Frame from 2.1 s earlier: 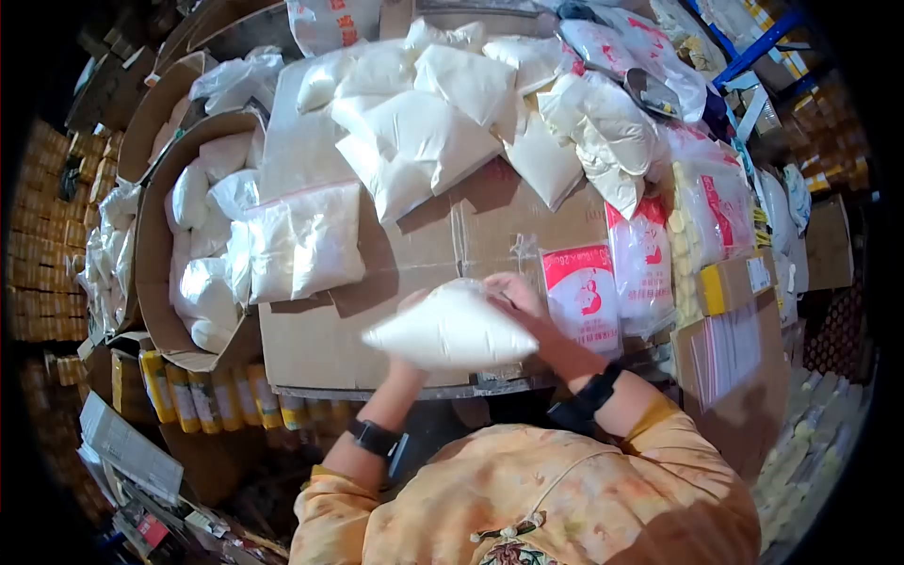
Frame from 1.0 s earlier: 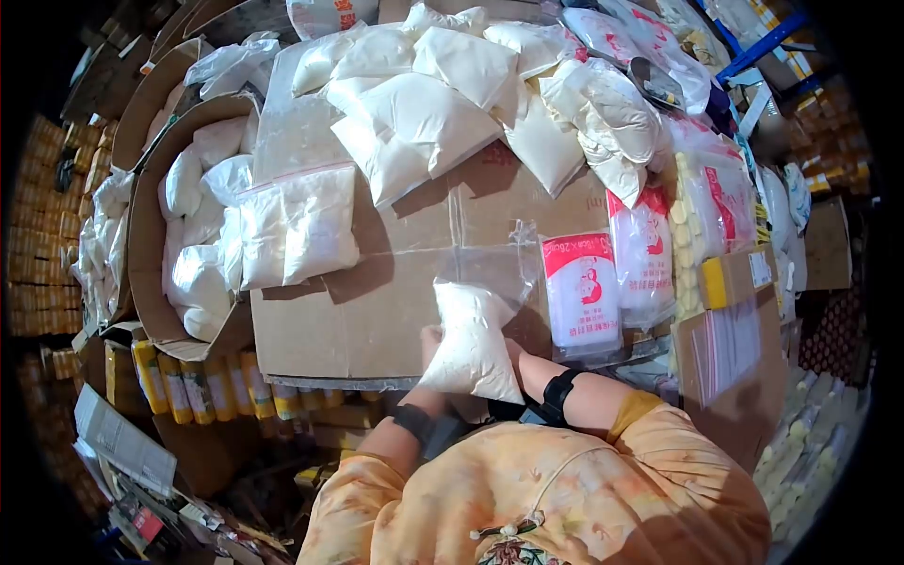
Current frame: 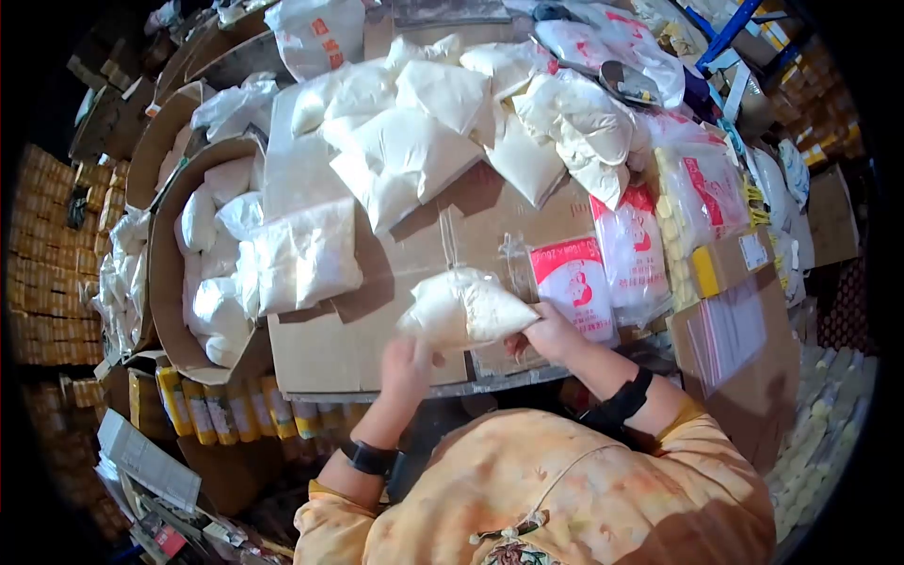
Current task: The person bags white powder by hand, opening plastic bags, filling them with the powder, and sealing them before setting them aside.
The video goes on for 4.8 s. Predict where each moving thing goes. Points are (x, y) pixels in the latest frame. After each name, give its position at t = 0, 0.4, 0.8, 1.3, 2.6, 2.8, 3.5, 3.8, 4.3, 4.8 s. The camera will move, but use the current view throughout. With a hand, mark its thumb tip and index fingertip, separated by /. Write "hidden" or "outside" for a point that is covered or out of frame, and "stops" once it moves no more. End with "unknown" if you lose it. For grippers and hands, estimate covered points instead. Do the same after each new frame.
zip bag of white powder: (466, 309) (476, 324) (473, 315) (472, 293) (482, 299) (487, 299) (476, 318) (480, 315) (474, 303) (484, 318)
left hand: (422, 345)/(435, 359) (454, 350)/(447, 360) (428, 330)/(424, 325) (467, 342)/(470, 336) (444, 329)/(445, 320) (438, 319)/(433, 314) (413, 347)/(414, 345) (429, 351)/(419, 318) (505, 339)/(519, 324) (426, 357)/(423, 314)
right hand: (510, 318)/(501, 332) (525, 319)/(521, 320) (520, 293)/(522, 292) (488, 329)/(487, 317) (531, 300)/(531, 290) (540, 297)/(541, 293) (538, 310)/(536, 305) (541, 313)/(540, 288) (529, 296)/(532, 287) (537, 335)/(525, 279)

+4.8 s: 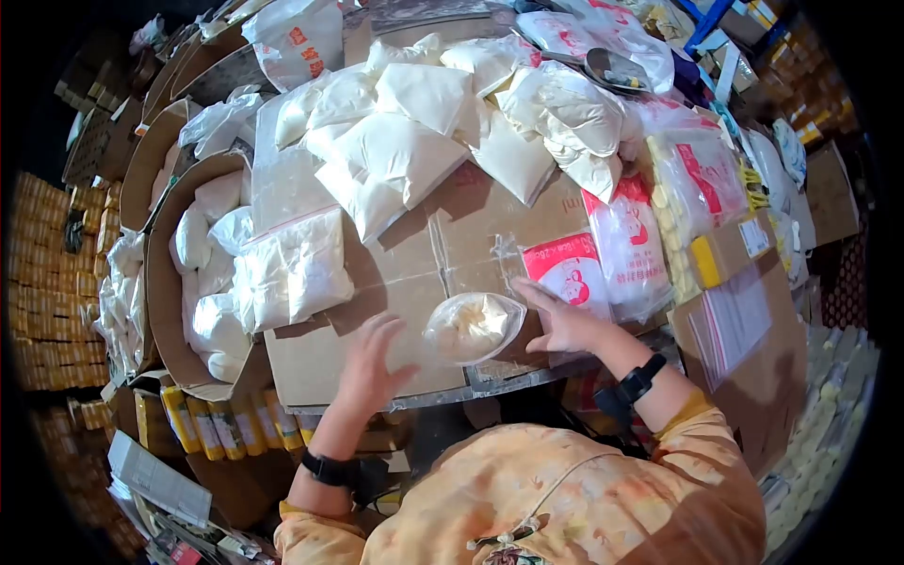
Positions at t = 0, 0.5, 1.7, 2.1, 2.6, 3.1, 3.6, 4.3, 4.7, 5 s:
zip bag of white powder: (475, 326) (471, 322) (447, 312) (443, 313) (428, 329) (429, 331) (428, 330) (435, 322) (452, 312) (465, 313)
left hand: (417, 370)/(411, 327) (456, 335)/(455, 310) (402, 330)/(418, 328) (406, 318)/(405, 314) (400, 321)/(402, 320) (400, 317)/(404, 321) (403, 317)/(405, 322) (408, 318)/(408, 318) (400, 313)/(399, 316) (445, 315)/(443, 305)
right hand: (531, 340)/(515, 284) (492, 328)/(483, 308) (500, 298)/(494, 302) (455, 297)/(458, 279) (412, 316)/(418, 311) (406, 312)/(413, 310) (398, 318)/(411, 313) (437, 310)/(443, 305) (509, 286)/(514, 288) (502, 301)/(505, 295)

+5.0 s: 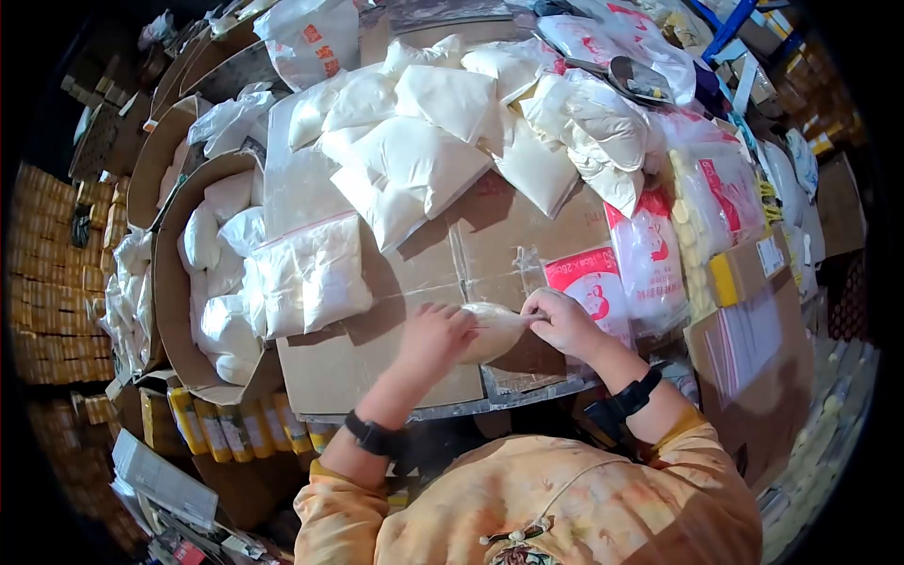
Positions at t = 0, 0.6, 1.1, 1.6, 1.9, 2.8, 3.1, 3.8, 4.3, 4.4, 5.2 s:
zip bag of white powder: (490, 332) (508, 337) (511, 333) (509, 329) (511, 336) (481, 333) (472, 333) (466, 338) (477, 332) (476, 330) (289, 416)
left hand: (470, 334)/(469, 324) (510, 325)/(501, 320) (515, 319)/(510, 315) (502, 321)/(498, 314) (522, 318)/(517, 311) (431, 341)/(428, 339) (392, 348)/(389, 344) (419, 351)/(417, 348) (460, 361)/(451, 325) (474, 358)/(469, 319) (279, 431)/(295, 412)
right hand: (528, 320)/(531, 315) (532, 319)/(526, 311) (534, 313)/(535, 305) (544, 313)/(543, 305) (541, 312)/(541, 304) (538, 312)/(538, 307) (537, 307)/(535, 299) (527, 315)/(525, 313) (507, 352)/(484, 300) (486, 360)/(475, 301) (335, 372)/(317, 354)

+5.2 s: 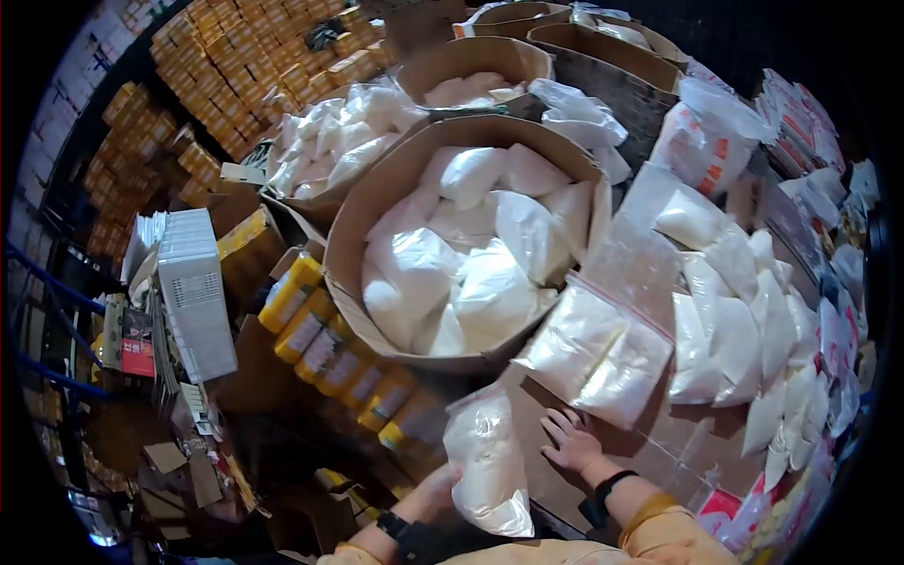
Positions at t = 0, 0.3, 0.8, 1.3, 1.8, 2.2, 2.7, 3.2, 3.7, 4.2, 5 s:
zip bag of white powder: (487, 462) (435, 414) (469, 427) (275, 66) hidden hidden hidden hidden hidden hidden hidden
zip bag of white powder: (569, 340) (569, 340) (569, 340) (569, 340) (569, 340) (569, 340) (585, 337) (591, 366) (511, 436) (276, 62) hidden
left hand: (468, 471)/(489, 458) (417, 422)/(441, 414) (455, 435)/(471, 434) (343, 197)/(359, 197) (459, 356)/(468, 351) (510, 361)/(505, 347) (588, 346)/(583, 320) (583, 365)/(583, 366) (483, 429)/(494, 423) (271, 138)/(296, 132) (582, 353)/(577, 337)
right hand: (545, 449)/(548, 421) (547, 446)/(546, 421) (546, 448)/(546, 422) (546, 445)/(546, 420) (545, 447)/(545, 420) (558, 443)/(552, 419) (622, 458)/(635, 435) stops

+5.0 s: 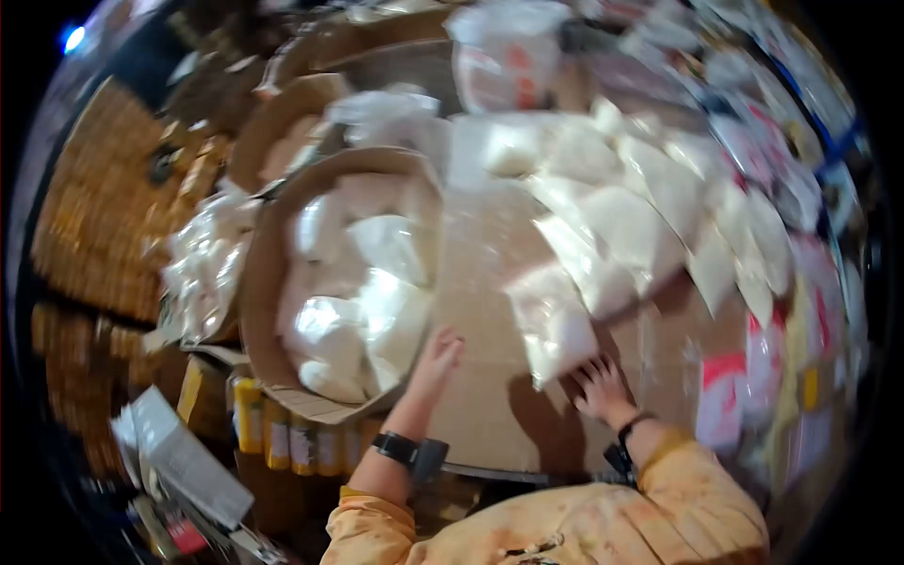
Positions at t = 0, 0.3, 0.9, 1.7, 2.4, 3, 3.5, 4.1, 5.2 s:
zip bag of white powder: (552, 322) (556, 318) (547, 320) (479, 457) (470, 473) hidden hidden hidden hidden
left hand: (457, 342)/(452, 327) (524, 325)/(522, 320) (522, 320)/(531, 319) (448, 457)/(478, 451) (450, 481)/(470, 474) (336, 363)/(325, 346) (430, 422)/(427, 411) (508, 456)/(497, 441) (625, 453)/(618, 453)
right hand: (576, 398)/(576, 371) (578, 395)/(575, 368) (578, 398)/(576, 372) (580, 399)/(574, 369) (582, 397)/(575, 369) (579, 400)/(573, 371) (579, 399)/(574, 370) (589, 395)/(589, 380) (821, 390)/(820, 388)

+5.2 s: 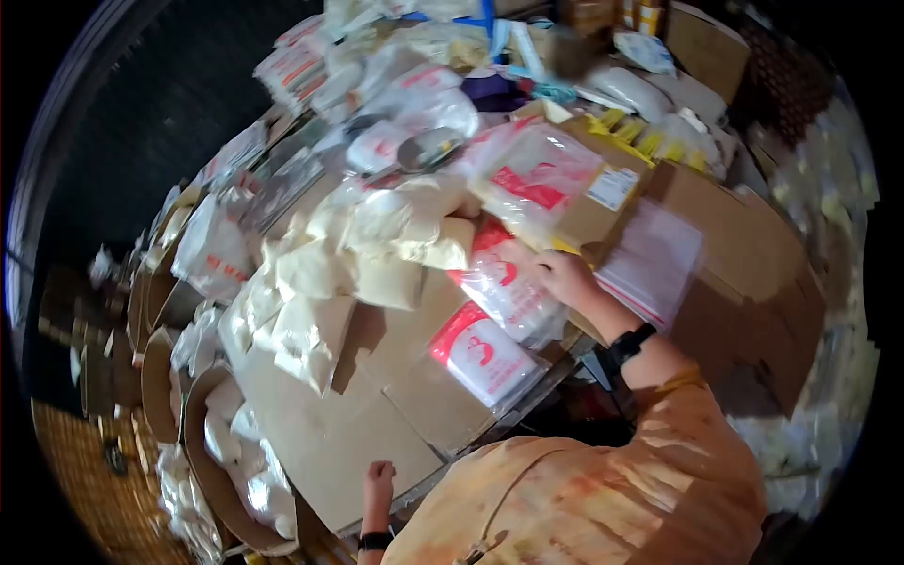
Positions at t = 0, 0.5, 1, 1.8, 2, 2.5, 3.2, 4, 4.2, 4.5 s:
empty clear zip bag: (650, 260) (652, 265) (595, 270) (306, 474) (321, 471) (342, 459) (379, 452) (313, 473) (314, 494) (299, 486)
plump pouch of white powder: (312, 333) (312, 333) (312, 333) (312, 333) (312, 333) (312, 333) (312, 333) (312, 333) (305, 323) (294, 358)
left hand: (388, 464)/(391, 465) (386, 458)/(389, 458) (402, 420)/(402, 409) (349, 440)/(354, 443) (363, 443)/(367, 440) (372, 439)/(380, 441) (389, 429)/(401, 436) (308, 481)/(301, 480) (303, 502)/(300, 498) (287, 489)/(284, 489)
right hand: (538, 266)/(537, 264) (645, 283)/(648, 281) (601, 259)/(606, 265) (370, 453)/(350, 444) (377, 453)/(359, 444) (389, 454)/(375, 444) (396, 439)/(397, 443) (338, 333)/(345, 346) (331, 324)/(334, 327) (301, 342)/(302, 348)

